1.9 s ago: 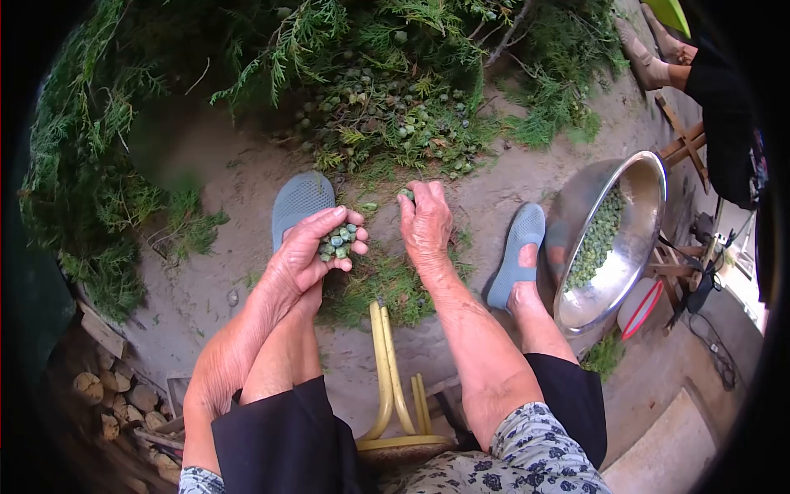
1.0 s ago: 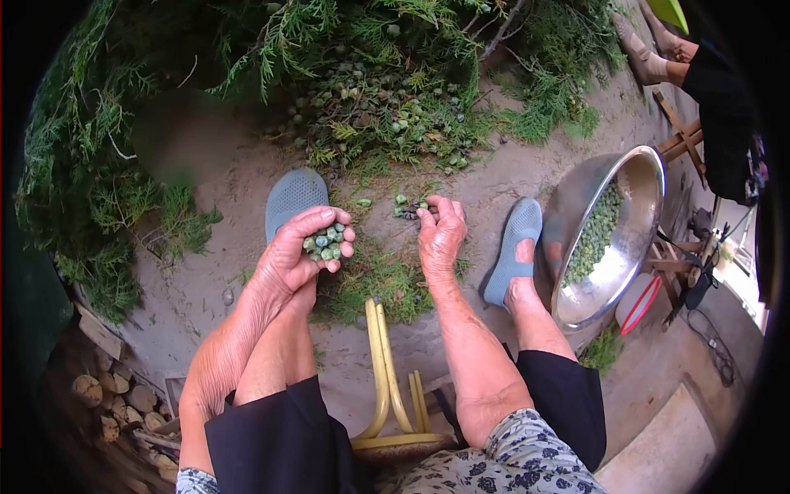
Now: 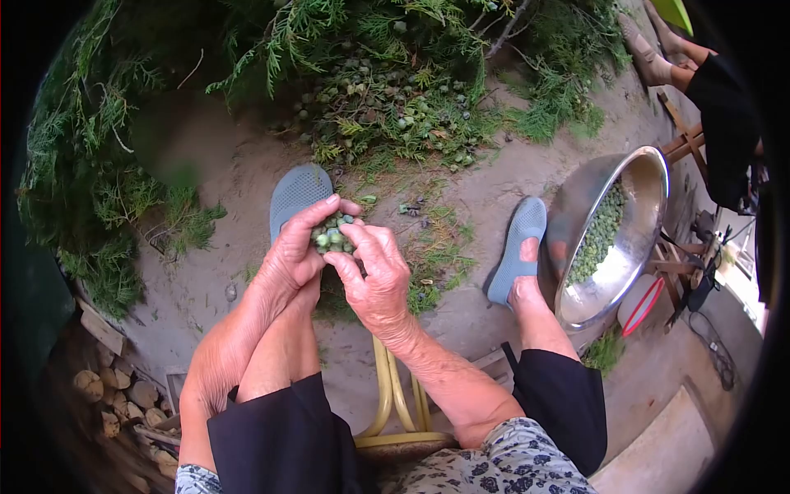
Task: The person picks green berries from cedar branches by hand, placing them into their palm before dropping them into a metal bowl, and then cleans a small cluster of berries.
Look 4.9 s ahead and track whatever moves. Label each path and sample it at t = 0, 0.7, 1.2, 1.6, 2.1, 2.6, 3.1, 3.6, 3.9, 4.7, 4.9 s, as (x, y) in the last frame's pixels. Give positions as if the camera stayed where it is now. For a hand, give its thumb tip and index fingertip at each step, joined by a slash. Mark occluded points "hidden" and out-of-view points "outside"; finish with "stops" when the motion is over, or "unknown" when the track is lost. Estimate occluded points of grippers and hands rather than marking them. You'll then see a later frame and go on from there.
handful of green cedar berries: (333, 235) (340, 238) (337, 244) (336, 243) (338, 247) (341, 253) (335, 249) (334, 250) (334, 246) (759, 268) hidden
left hand: (333, 196)/(352, 209) (342, 198)/(358, 216) (346, 211)/(359, 222) (345, 211)/(358, 222) (353, 221)/(361, 220) (360, 229)/(364, 231) (354, 224)/(361, 225) (351, 224)/(360, 224) (347, 218)/(358, 223) unknown
right hand: (345, 249)/(351, 231) (377, 232)/(387, 216) (471, 174)/(466, 153) (460, 199)/(463, 186) (394, 230)/(398, 211) (373, 240)/(369, 218) (443, 181)/(441, 171) (455, 191)/(460, 181) (429, 208)/(431, 199) (688, 197)/(668, 183) (747, 256)/(744, 239)

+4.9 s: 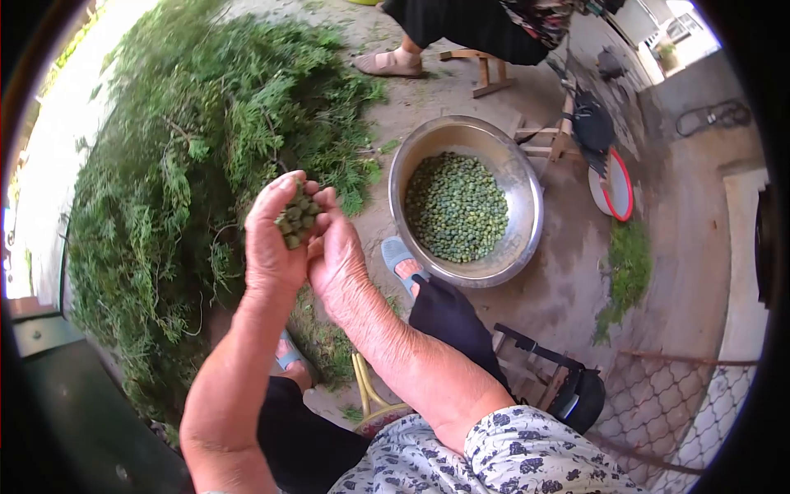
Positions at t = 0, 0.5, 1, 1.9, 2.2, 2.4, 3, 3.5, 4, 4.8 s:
handful of green cedar berries: (298, 216) (503, 199) hidden hidden hidden hidden hidden hidden hidden hidden
left hand: (287, 183)/(297, 176) (539, 172)/(525, 170) (468, 195)/(455, 194) (167, 362)/(177, 352) (150, 392)/(154, 381) (153, 429)/(150, 418) (194, 442)/(191, 425) (204, 438)/(205, 422) (161, 406)/(166, 389) (147, 302)/(159, 285)
right hand: (329, 189)/(309, 200) (520, 181)/(488, 167) (580, 195)/(536, 194) (461, 229)/(454, 221) (423, 251)/(415, 238) (423, 256)/(415, 244) (449, 270)/(441, 259) (469, 275)/(463, 260) (356, 302)/(348, 290) (292, 292)/(307, 256)

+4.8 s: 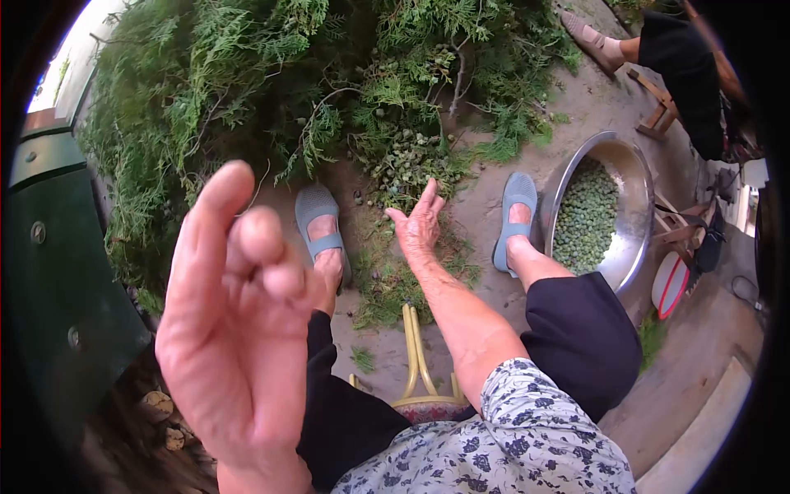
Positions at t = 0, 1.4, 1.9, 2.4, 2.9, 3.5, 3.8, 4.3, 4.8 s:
small cedar twig with berries: hidden (539, 186) (450, 146) (590, 188) (625, 212) (641, 272) (655, 287) (636, 273) (613, 267)
left hand: (191, 216)/(243, 163) (542, 220)/(546, 173) (470, 176)/(476, 123) (597, 218)/(597, 193) (635, 259)/(625, 249) (637, 305)/(633, 286) (646, 314)/(633, 310) (648, 299)/(622, 315) (620, 279)/(605, 273)
right hand: (390, 213)/(434, 181) (513, 275)/(557, 260) (500, 449)/(541, 454) (627, 255)/(641, 194) (699, 247)/(693, 210) (688, 251)/(659, 236) (703, 297)/(683, 231) (719, 212)/(700, 205) (637, 298)/(636, 260)

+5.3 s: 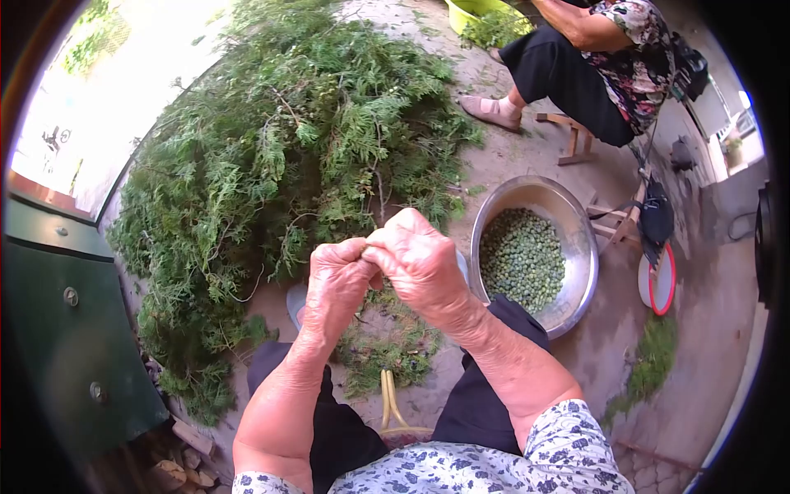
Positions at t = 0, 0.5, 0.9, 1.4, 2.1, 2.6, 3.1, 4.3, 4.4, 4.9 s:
small cedar twig with berries: (368, 248) (447, 370) hidden hidden hidden hidden hidden hidden hidden hidden
clump of cedar berries and needles: hidden hidden hidden (361, 267) (364, 256) (291, 228) (280, 240) (340, 222) (334, 219) (306, 214)
left hand: (384, 250)/(390, 252) (446, 386)/(451, 364) (433, 413)/(438, 390) (350, 371)/(358, 336) (355, 354)/(361, 313) (241, 225)/(281, 201) (245, 218)/(272, 195) (302, 195)/(330, 181) (292, 195)/(318, 178) (266, 187)/(290, 172)
right hand: (368, 254)/(370, 243) (547, 198)/(549, 184) (464, 206)/(464, 202) (358, 279)/(369, 257) (360, 243)/(363, 238) (294, 201)/(300, 184) (281, 223)/(270, 219) (348, 165)/(337, 153) (344, 169)/(333, 155) (333, 227)/(296, 188)

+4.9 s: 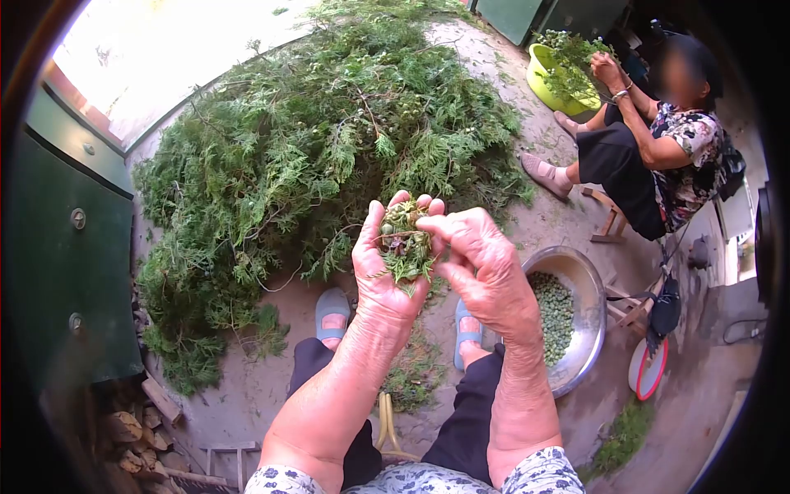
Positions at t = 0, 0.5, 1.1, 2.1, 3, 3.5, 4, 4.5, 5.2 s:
clump of cedar berries and needles: (406, 243) (411, 241) (414, 245) (411, 239) (422, 256) (421, 248) (422, 250) (432, 248) (437, 254)
left hand: (372, 202)/(402, 197) (373, 205)/(403, 200) (389, 207)/(415, 203) (383, 203)/(408, 198) (405, 215)/(435, 213) (393, 206)/(423, 206) (397, 209)/(426, 207) (405, 208)/(434, 206) (413, 212)/(443, 210)
right hand: (442, 269)/(426, 224) (442, 249)/(444, 230) (429, 268)/(415, 236) (485, 255)/(474, 238) (432, 261)/(433, 245) (441, 368)/(440, 354) (451, 256)/(449, 236) (482, 236)/(485, 225) (499, 234)/(501, 231)

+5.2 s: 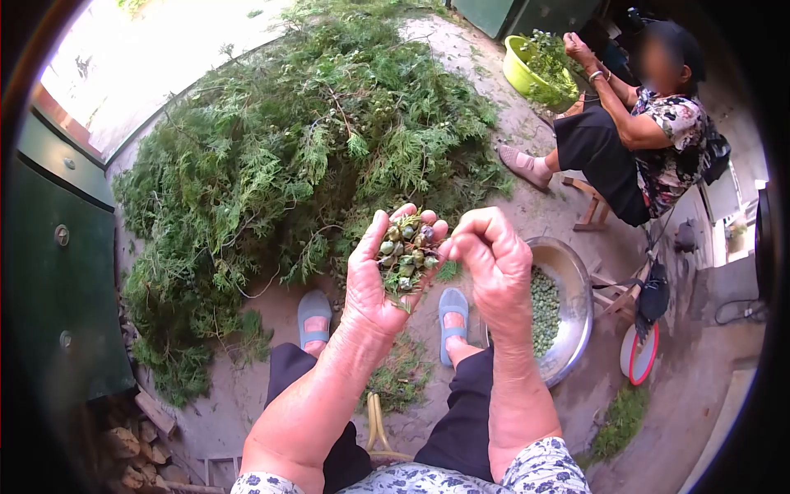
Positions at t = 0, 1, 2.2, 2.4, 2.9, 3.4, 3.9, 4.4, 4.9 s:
clump of cedar berries and needles: (406, 252) (415, 255) (428, 273) (427, 267) (421, 268) (413, 255) (404, 250) (418, 257) (410, 253)
few green cedar berries: hidden hidden hidden (475, 214) (481, 225) (488, 236) (465, 252) (482, 249) (486, 240)
left hand: (379, 211)/(411, 207) (394, 215)/(421, 214) (409, 229)/(431, 233) (406, 223)/(439, 227) (405, 224)/(433, 225) (382, 215)/(415, 212) (372, 214)/(403, 205) (393, 222)/(422, 218) (381, 215)/(413, 210)
right hand: (468, 229)/(471, 226) (439, 330)/(432, 325) (445, 246)/(437, 231) (477, 218)/(469, 212) (430, 252)/(430, 236) (495, 214)/(483, 204) (434, 258)/(436, 238) (450, 241)/(447, 227) (497, 221)/(486, 215)

